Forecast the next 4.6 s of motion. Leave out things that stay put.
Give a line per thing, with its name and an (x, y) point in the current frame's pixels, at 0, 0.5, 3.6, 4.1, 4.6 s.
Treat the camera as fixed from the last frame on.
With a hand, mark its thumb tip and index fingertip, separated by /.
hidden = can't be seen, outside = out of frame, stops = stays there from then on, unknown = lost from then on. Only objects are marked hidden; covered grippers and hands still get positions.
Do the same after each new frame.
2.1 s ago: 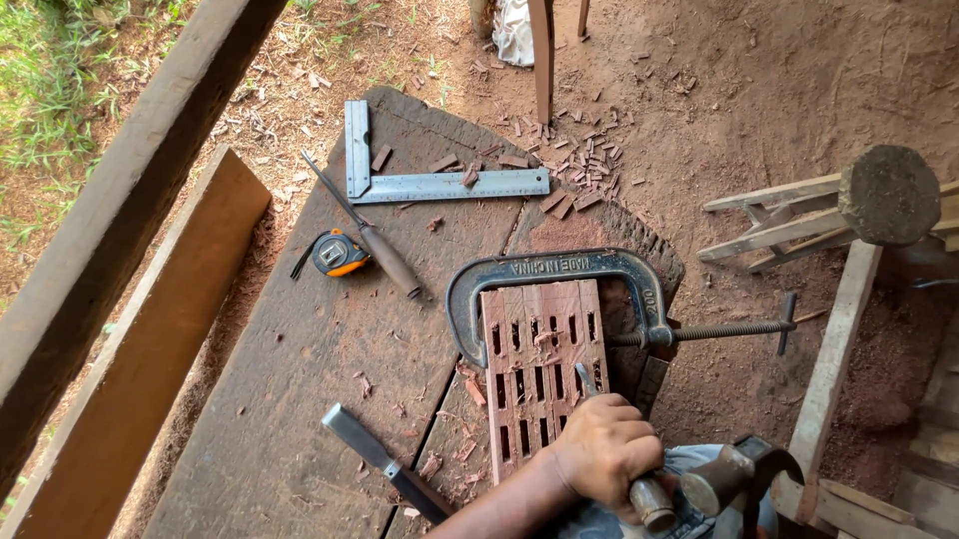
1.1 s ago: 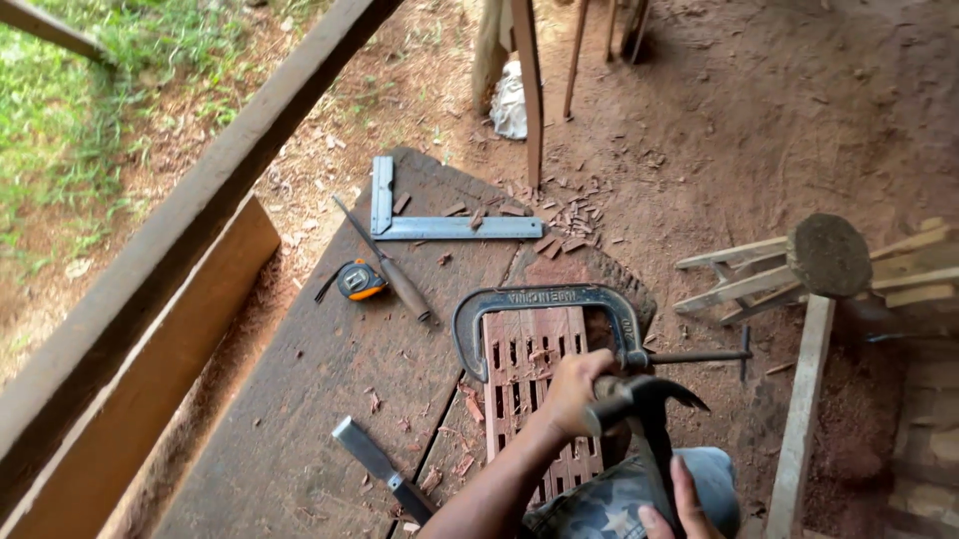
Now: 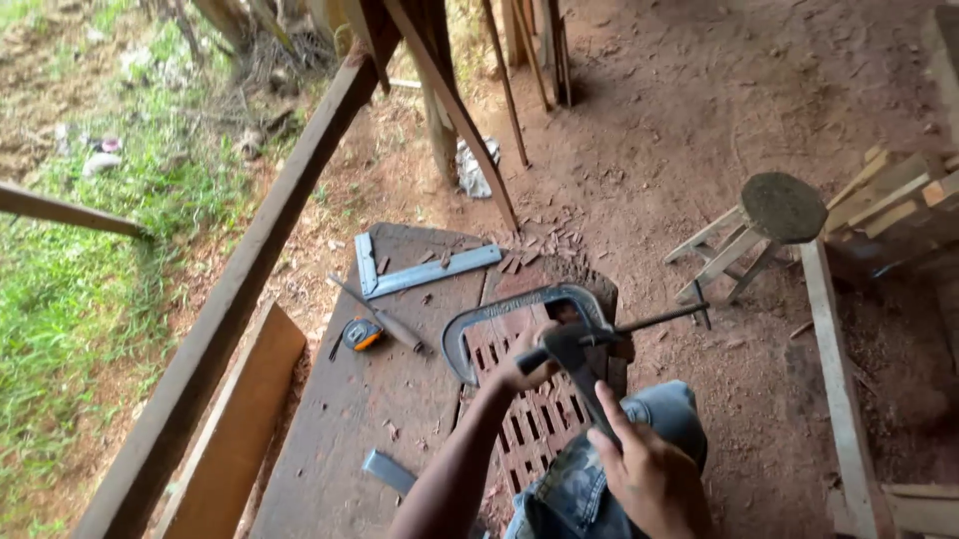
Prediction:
claw hammer: (587, 382) (649, 397) hidden (719, 410) hidden
narrow chisel with wooden handle: hidden (540, 335) (586, 342) (561, 334) (564, 340)
left hand: (571, 359)/(573, 342) (565, 347)/(562, 365) (622, 340)/(608, 332) (594, 333)/(581, 330) (581, 341)/(571, 329)
right hand: (599, 432)/(610, 380) (638, 455)/(664, 409) unknown

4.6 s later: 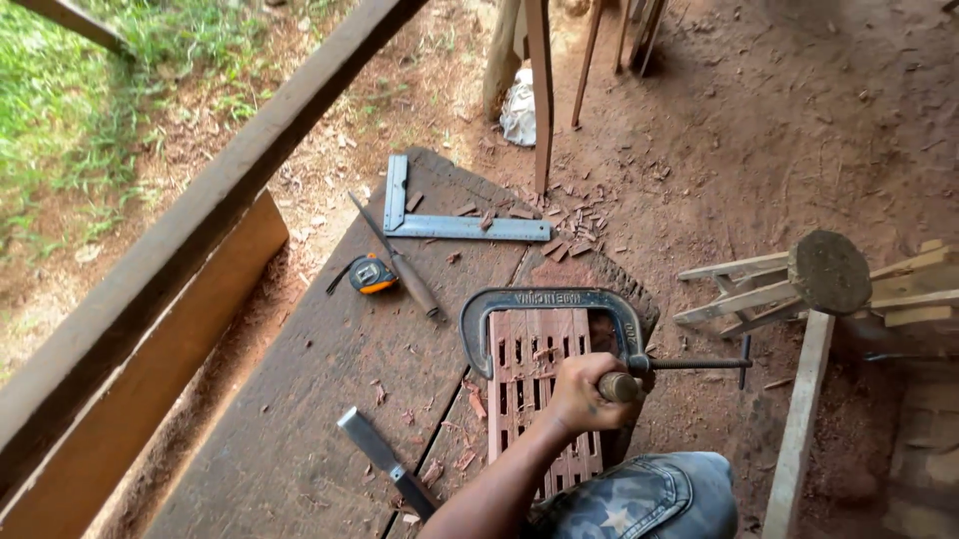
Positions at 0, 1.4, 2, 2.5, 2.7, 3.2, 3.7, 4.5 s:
narrow chisel with wooden handle: (611, 386) (586, 316) (584, 302) (459, 429) (429, 408) stops
wide chisel with black handle: (394, 470) (394, 470) (394, 470) (394, 470) (394, 470) (397, 459) (609, 365) (621, 381)
left hand: (630, 394)/(624, 378) (601, 292)/(592, 306) (583, 300)/(575, 295) (443, 432)/(474, 422) (441, 468)/(452, 455) (404, 453)/(402, 452) (633, 392)/(632, 371) (643, 407)/(624, 395)

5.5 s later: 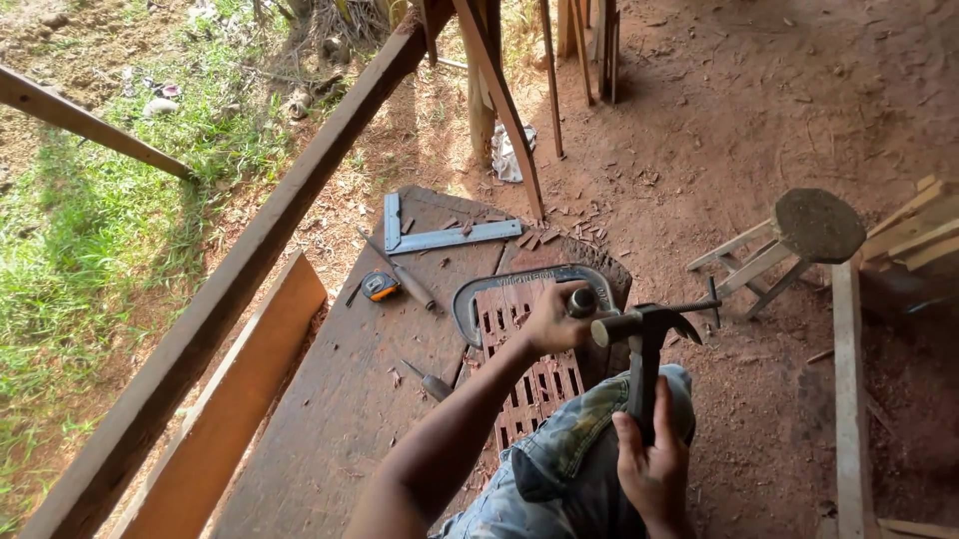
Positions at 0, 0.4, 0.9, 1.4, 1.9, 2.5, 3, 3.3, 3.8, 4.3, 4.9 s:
claw hammer: (643, 371) (644, 371) (645, 371) (647, 372) (648, 371) (642, 365) (671, 353) (685, 356) (637, 354) (607, 352) (612, 354)
wide chisel with black handle: (578, 304) (585, 314) (588, 321) (577, 301) (574, 284) (582, 298) (587, 300) (593, 299) hidden hidden hidden
left hand: (606, 320)/(600, 312) (606, 330)/(608, 322) (606, 336)/(612, 324) (596, 318)/(585, 314) (596, 304)/(584, 299) (614, 316)/(603, 314) (597, 326)/(591, 321) (600, 326)/(591, 320) (604, 318)/(603, 317) (592, 322)/(585, 320) (583, 330)/(583, 318)
right hand: (618, 420)/(656, 379) (615, 421)/(657, 380) (617, 419)/(659, 379) (620, 418)/(661, 378) (622, 418)/(663, 377) (620, 416)/(660, 372) (650, 408)/(693, 354) (659, 412)/(704, 359) (626, 410)/(658, 354) (610, 407)/(638, 356) (606, 417)/(631, 367)

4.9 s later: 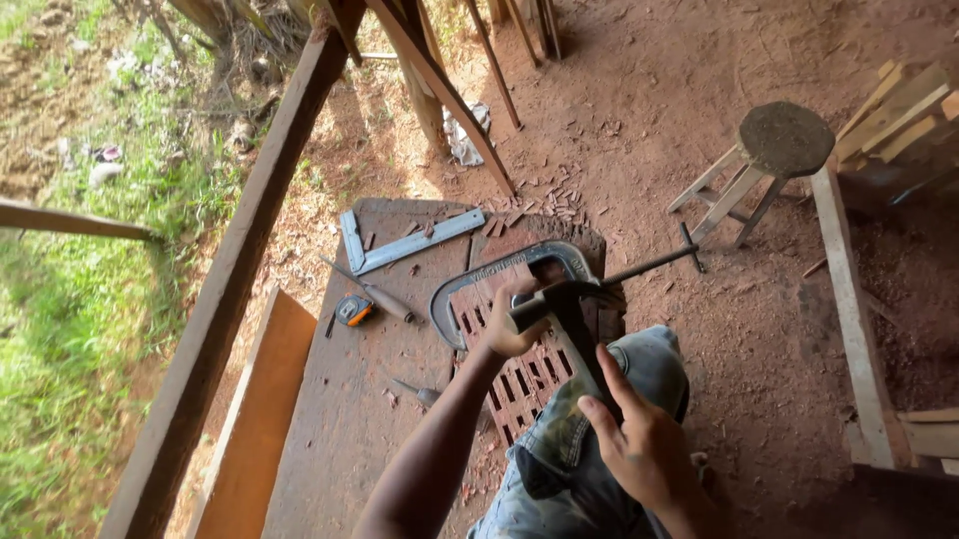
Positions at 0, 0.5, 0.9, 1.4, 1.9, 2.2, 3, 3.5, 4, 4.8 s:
claw hammer: (581, 344) (569, 356) (622, 356) (622, 357) (624, 353) (651, 324) (589, 343) (581, 346) (616, 352) (606, 355)
left hand: (550, 324)/(550, 311) (558, 322)/(558, 328) (563, 276)/(558, 279) (564, 268)/(559, 276) (574, 285)/(566, 290) (580, 294)/(580, 288) (574, 299)/(577, 293) (570, 309)/(572, 307) (564, 269)/(563, 273) (566, 285)/(562, 288)
right hand: (587, 412)/(603, 354) (577, 408)/(594, 353) (615, 408)/(638, 360) (614, 410)/(638, 361) (616, 408)/(639, 359) (644, 387)/(669, 321) (601, 399)/(615, 339) (594, 401)/(607, 344) (611, 402)/(629, 353) (605, 409)/(627, 358)

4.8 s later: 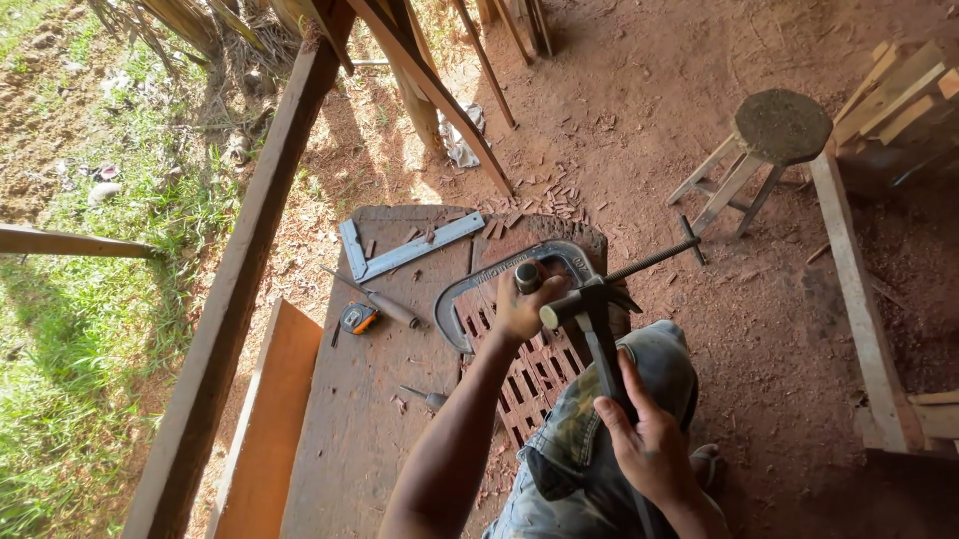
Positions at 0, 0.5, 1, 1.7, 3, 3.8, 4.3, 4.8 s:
claw hammer: (604, 352) (706, 346) (607, 346) (642, 328) (631, 339) (624, 340) (621, 343) (636, 330)
wide chisel with black handle: (529, 281) (541, 314) (516, 298) (476, 273) (502, 311) (504, 317) (508, 310) (501, 304)
left hand: (561, 284)/(558, 286) (569, 318)/(556, 320) (570, 329)/(563, 322) (504, 283)/(485, 237) (537, 299)/(527, 304) (537, 304)/(531, 313) (538, 300)/(532, 311) (531, 295)/(525, 303)
right hand: (605, 406)/(625, 354) (676, 420)/(702, 356) (613, 413)/(628, 350) (634, 381)/(660, 330) (629, 394)/(651, 341) (623, 396)/(645, 342) (622, 400)/(642, 346) (638, 389)/(660, 321)

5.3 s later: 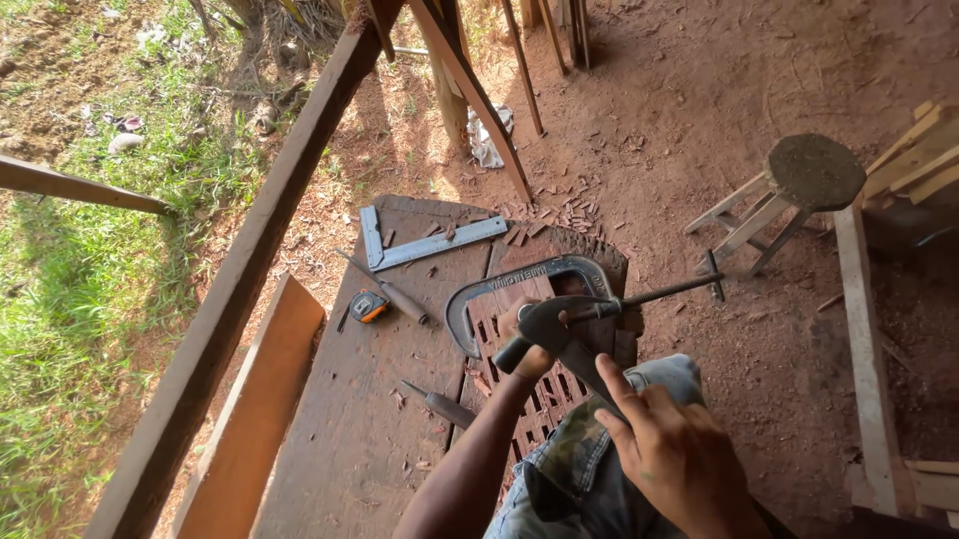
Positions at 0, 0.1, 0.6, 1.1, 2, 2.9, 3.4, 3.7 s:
claw hammer: (581, 362) (585, 360) (601, 353) (600, 358) (653, 373) (661, 358) (617, 364) (651, 384)
wide chisel with black handle: hidden hidden hidden (528, 346) (532, 311) (533, 324) (550, 316) (547, 329)
left hand: (568, 310)/(561, 317) (570, 309)/(565, 315) (570, 309)/(562, 319) (566, 329)/(568, 328) (557, 290)/(550, 305) (564, 313)/(555, 326) (571, 321)/(564, 324) (563, 319)/(555, 325)
right hand: (613, 419)/(617, 354) (615, 419)/(620, 353) (617, 404)/(628, 345) (614, 410)/(629, 356) (650, 426)/(668, 374) (659, 431)/(686, 370) (636, 439)/(647, 380) (644, 445)/(677, 397)

